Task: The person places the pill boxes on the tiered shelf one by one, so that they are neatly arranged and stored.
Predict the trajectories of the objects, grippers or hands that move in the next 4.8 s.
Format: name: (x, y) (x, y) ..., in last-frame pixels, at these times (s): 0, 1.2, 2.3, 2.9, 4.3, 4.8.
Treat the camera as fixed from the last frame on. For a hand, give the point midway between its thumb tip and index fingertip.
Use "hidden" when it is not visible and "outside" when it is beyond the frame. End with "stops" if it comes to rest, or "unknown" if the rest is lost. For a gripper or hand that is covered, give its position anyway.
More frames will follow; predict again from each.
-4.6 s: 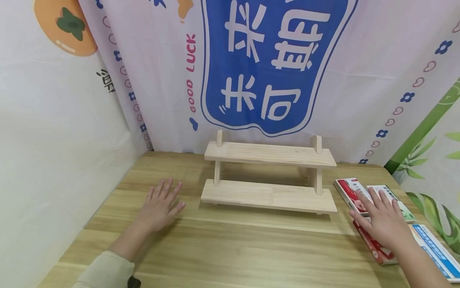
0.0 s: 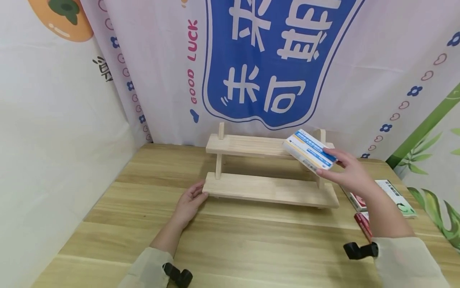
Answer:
blue and white pill box: (310, 151) (252, 146) (246, 142) stops
right hand: (312, 159) (254, 150) (255, 146) (258, 146) (342, 189) (367, 208)

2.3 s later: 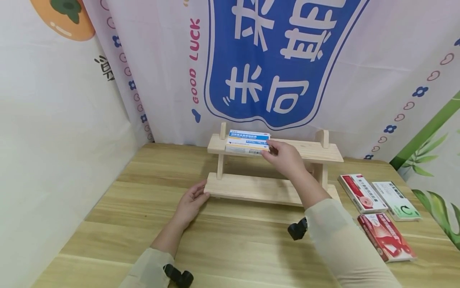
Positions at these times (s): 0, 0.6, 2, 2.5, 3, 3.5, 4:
right hand: (257, 147) (260, 146) (345, 190) (370, 210) (382, 226) (383, 238) (384, 243)

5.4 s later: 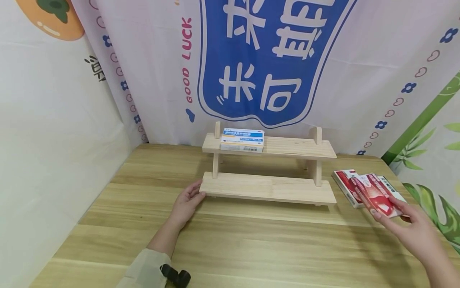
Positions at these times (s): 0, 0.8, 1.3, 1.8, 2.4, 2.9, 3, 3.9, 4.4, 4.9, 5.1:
red pill box: (376, 197) (352, 167) (323, 157) (296, 152) (290, 149) (289, 147) stops
right hand: (375, 203) (349, 172) (320, 161) (296, 157) (293, 153) (297, 150) (297, 149) (298, 145) (302, 145) (326, 152) (340, 159)

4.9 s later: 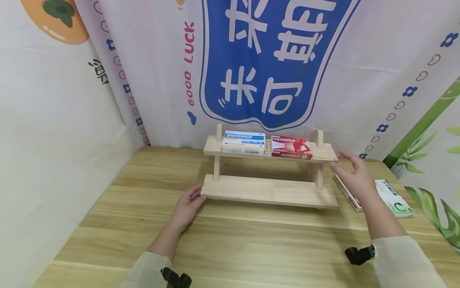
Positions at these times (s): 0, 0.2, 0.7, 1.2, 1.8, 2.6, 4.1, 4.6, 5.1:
white and red pill box: (351, 194) (351, 194) (351, 194) (359, 192) (357, 191) (361, 189) (334, 148) (297, 152) (264, 168)
right hand: (328, 155) (342, 162) (360, 185) (362, 194) (356, 199) (364, 198) (343, 163) (307, 164) (276, 177)

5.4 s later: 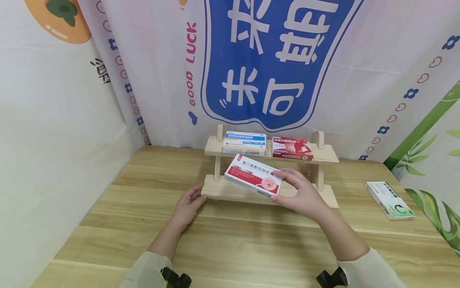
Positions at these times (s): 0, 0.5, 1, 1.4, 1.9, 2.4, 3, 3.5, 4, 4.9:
white and red pill box: (254, 175) (242, 189) (239, 194) (239, 192) (239, 188) stops
right hand: (265, 184) (252, 196) (247, 201) (249, 198) (251, 194) (251, 192) (265, 189) (291, 187) (332, 188) (382, 198)

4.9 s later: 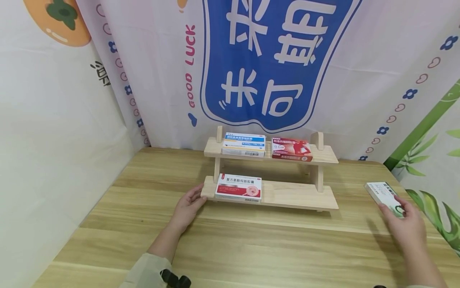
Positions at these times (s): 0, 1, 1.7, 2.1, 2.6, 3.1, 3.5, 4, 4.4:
white and green pill box: (388, 199) (390, 200) (389, 199) (388, 198) (378, 190) (366, 184) (350, 183) (326, 187) (311, 192)
right hand: (382, 198) (394, 210) unknown

